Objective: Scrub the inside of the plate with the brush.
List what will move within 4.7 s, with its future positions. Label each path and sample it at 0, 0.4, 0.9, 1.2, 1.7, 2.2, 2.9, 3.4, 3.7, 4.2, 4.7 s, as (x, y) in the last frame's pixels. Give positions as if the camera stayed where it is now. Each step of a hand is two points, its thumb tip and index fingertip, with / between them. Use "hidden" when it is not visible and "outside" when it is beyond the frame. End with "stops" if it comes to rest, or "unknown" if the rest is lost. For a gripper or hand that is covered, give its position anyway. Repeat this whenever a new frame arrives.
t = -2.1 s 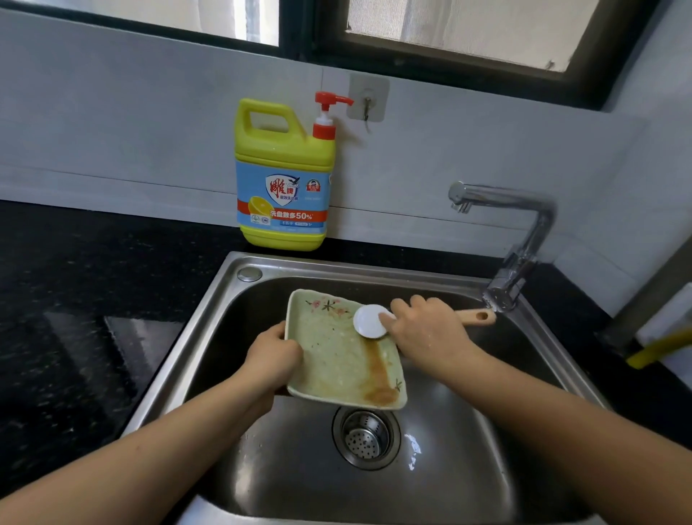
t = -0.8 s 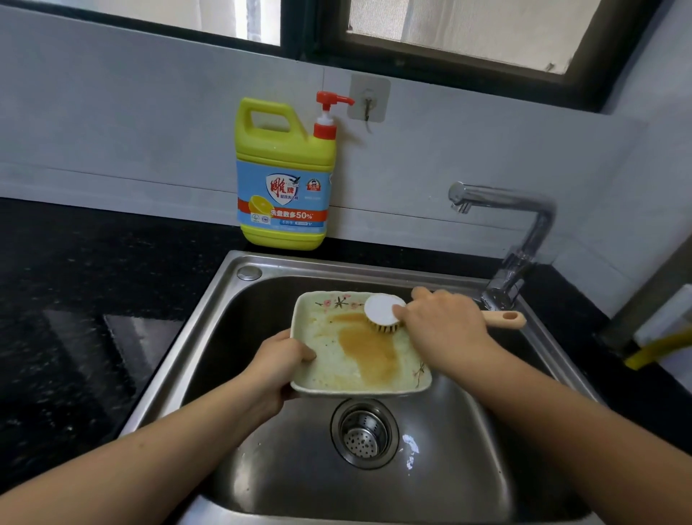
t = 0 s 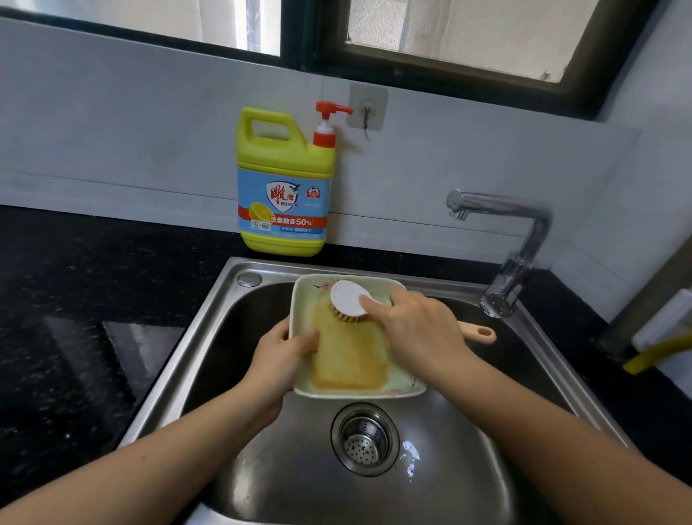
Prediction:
pale green square plate: (354, 339) (344, 331) (343, 335) (344, 338) (332, 334) (338, 338) (341, 335) (329, 328) (326, 320) (338, 331) (341, 336)
white dish brush with wooden handle: (400, 314) (381, 351) (368, 322) (398, 309) (421, 352) (416, 327) (419, 299) (386, 345) (375, 352) (427, 319) (363, 330)
left hand: (316, 331)/(322, 319) (296, 303)/(316, 308) (305, 312)/(318, 307) (297, 344)/(313, 316) (288, 342)/(307, 304) (290, 345)/(309, 306) (293, 341)/(312, 311) (289, 331)/(306, 317) (282, 311)/(299, 308) (294, 319)/(311, 312) (304, 348)/(319, 315)
right hand: (383, 307)/(354, 279) (368, 369)/(346, 353) (355, 327)/(337, 313) (390, 309)/(374, 299) (398, 341)/(390, 327) (390, 321)/(387, 318) (397, 305)/(394, 307) (353, 350)/(335, 349) (349, 360)/(319, 344) (405, 321)/(396, 314) (349, 344)/(335, 320)

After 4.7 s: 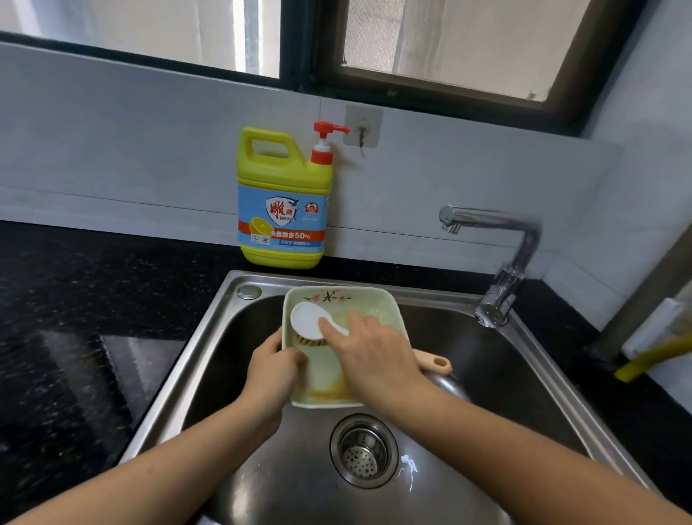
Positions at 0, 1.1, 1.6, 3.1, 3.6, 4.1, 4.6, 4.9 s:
pale green square plate: (339, 346) (347, 342) (356, 372) (353, 365) (351, 358) (343, 358) (347, 367) (347, 364)
white dish brush with wooden handle: (361, 341) (430, 345) (430, 329) (374, 337) (423, 332) (413, 358) (413, 366) (415, 345)
left hand: (303, 359)/(318, 326) (320, 378)/(315, 345) (323, 347)/(333, 341) (309, 364)/(326, 320) (300, 353)/(318, 310) (297, 350)/(314, 300) stops
right hand: (347, 355)/(333, 331) (413, 354)/(405, 354) (409, 339)/(408, 343) (361, 342)/(336, 333) (401, 327)/(381, 311) (401, 359)/(395, 363) (402, 364)/(399, 377) (403, 344)/(393, 347)

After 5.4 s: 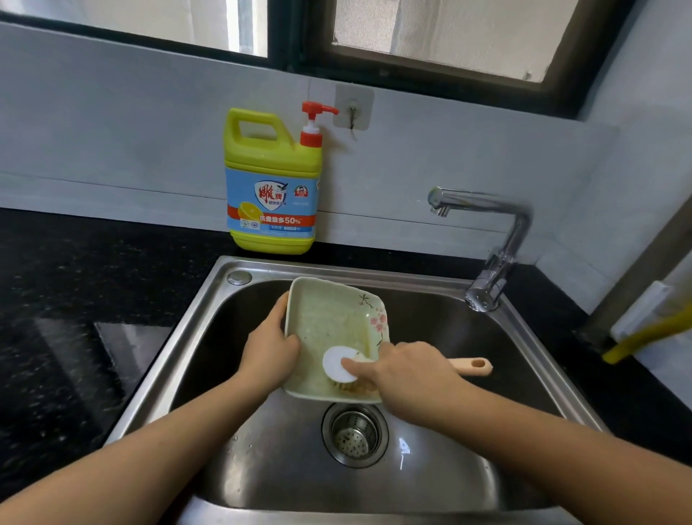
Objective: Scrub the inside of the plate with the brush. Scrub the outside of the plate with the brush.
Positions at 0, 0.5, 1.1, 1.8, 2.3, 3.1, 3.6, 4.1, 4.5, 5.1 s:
pale green square plate: (335, 341) (340, 340) (356, 347) (342, 345) (339, 341) (355, 368) (373, 375) (365, 355) (344, 352) (332, 351)
white dish brush with wooden handle: (397, 366) (429, 357) (442, 345) (416, 354) (416, 382) (429, 370) (438, 376) (437, 361) (423, 357) (419, 354)
left hand: (290, 334)/(306, 284) (302, 326)/(310, 271) (320, 322)/(334, 263) (304, 320)/(316, 272) (299, 317)/(309, 276) (329, 351)/(316, 350) (338, 393)/(348, 355) (364, 380)/(345, 354) (345, 351)/(336, 330) (337, 344)/(321, 324)
right hand: (376, 369)/(337, 349) (408, 356)/(371, 341) (421, 338)/(390, 315) (391, 345)/(379, 333) (398, 385)/(370, 376) (410, 376)/(404, 364) (418, 378)/(412, 374) (419, 317)/(404, 335) (395, 344)/(369, 291) (405, 344)/(380, 291)

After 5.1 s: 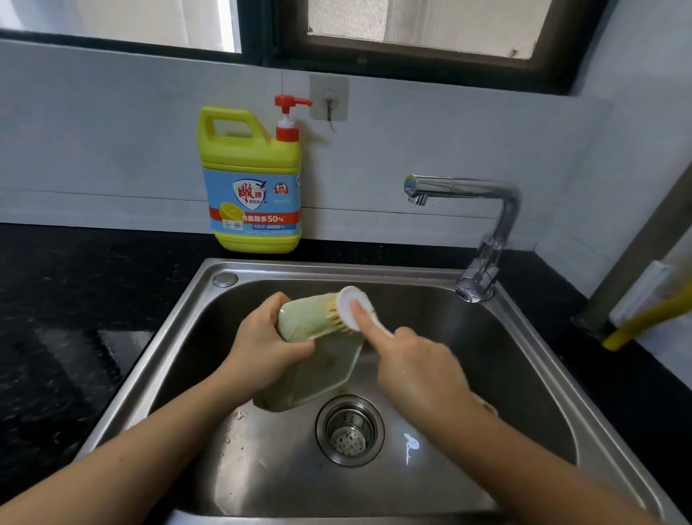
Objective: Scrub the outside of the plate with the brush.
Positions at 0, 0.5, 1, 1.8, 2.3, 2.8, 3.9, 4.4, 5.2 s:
pale green square plate: (314, 351) (308, 358) (308, 354) (306, 350) (308, 362) (304, 367) (316, 359) (307, 343) (331, 349)
white dish brush with wooden handle: (402, 350) (401, 354) (401, 346) (385, 346) (373, 356) (373, 349) (428, 331) (421, 330) (388, 316)
left hand: (318, 343)/(301, 323) (313, 342)/(295, 323) (307, 332)/(289, 314) (313, 334)/(293, 313) (324, 353)/(313, 321) (325, 356)/(317, 319) (320, 351)/(302, 324) (312, 329)/(290, 303) (326, 361)/(320, 318)
right hand: (389, 340)/(359, 287) (384, 378)/(346, 322) (391, 358)/(352, 309) (373, 366)/(332, 306) (362, 366)/(322, 325) (358, 362)/(320, 325) (399, 317)/(382, 287) (400, 317)/(387, 278) (345, 355)/(349, 315)

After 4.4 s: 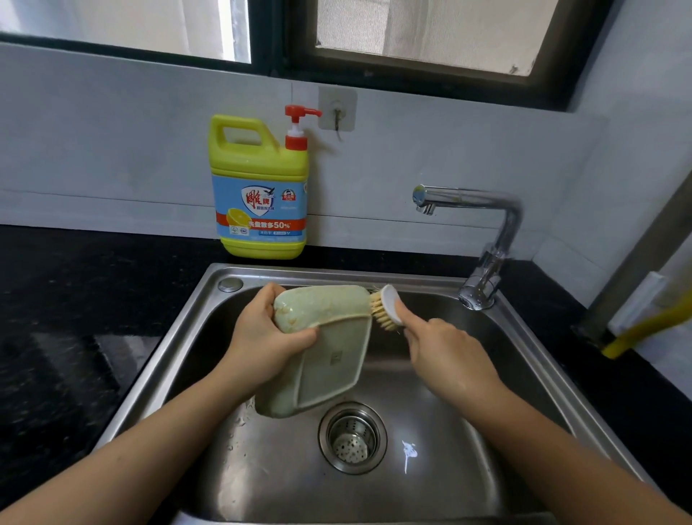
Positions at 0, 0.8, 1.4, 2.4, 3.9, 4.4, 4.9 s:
pale green square plate: (317, 349) (340, 354) (335, 340) (333, 338) (320, 334) (318, 333) (333, 338)
white dish brush with wooden handle: (427, 337) (395, 322) (416, 308) (426, 317) (405, 352) (395, 359) (432, 323)
left hand: (322, 334)/(299, 308) (336, 367)/(329, 324) (323, 361)/(313, 334) (329, 356)/(312, 329) (317, 344)/(302, 320) (317, 347)/(301, 320) (320, 356)/(307, 328)
right hand: (406, 324)/(393, 285) (354, 361)/(357, 321) (387, 305)/(382, 257) (411, 306)/(384, 252) (394, 364)/(353, 326) (388, 373)/(345, 339) (410, 309)/(388, 284)

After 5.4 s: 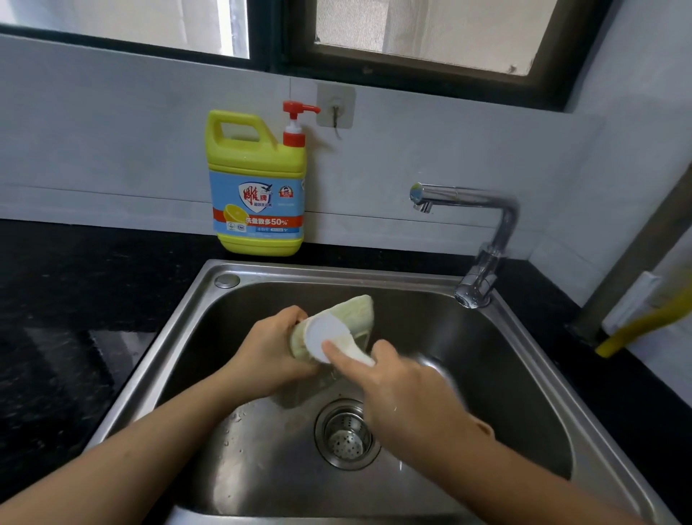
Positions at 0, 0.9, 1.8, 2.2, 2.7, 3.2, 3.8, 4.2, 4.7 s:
pale green square plate: (324, 349) (317, 341) (327, 362) (340, 345) (341, 329) (330, 336) (315, 355) (311, 363) (315, 364)
white dish brush with wooden handle: (387, 373) (413, 352) (375, 318) (392, 314) (417, 318) (413, 340) (387, 361) (376, 371) (391, 355)
left hand: (324, 364)/(313, 334) (316, 344)/(298, 321) (323, 371)/(317, 343) (329, 368)/(317, 334) (318, 352)/(312, 322) (319, 358)/(307, 337) (324, 363)/(312, 338) (328, 366)/(315, 340) (323, 374)/(320, 335)
right hand: (373, 407)/(327, 356) (398, 376)/(362, 327) (350, 355)/(336, 262) (355, 351)/(368, 321) (374, 339)/(380, 305) (393, 328)/(377, 277) (373, 362)/(346, 326) (365, 373)/(336, 341) (378, 357)/(349, 326)

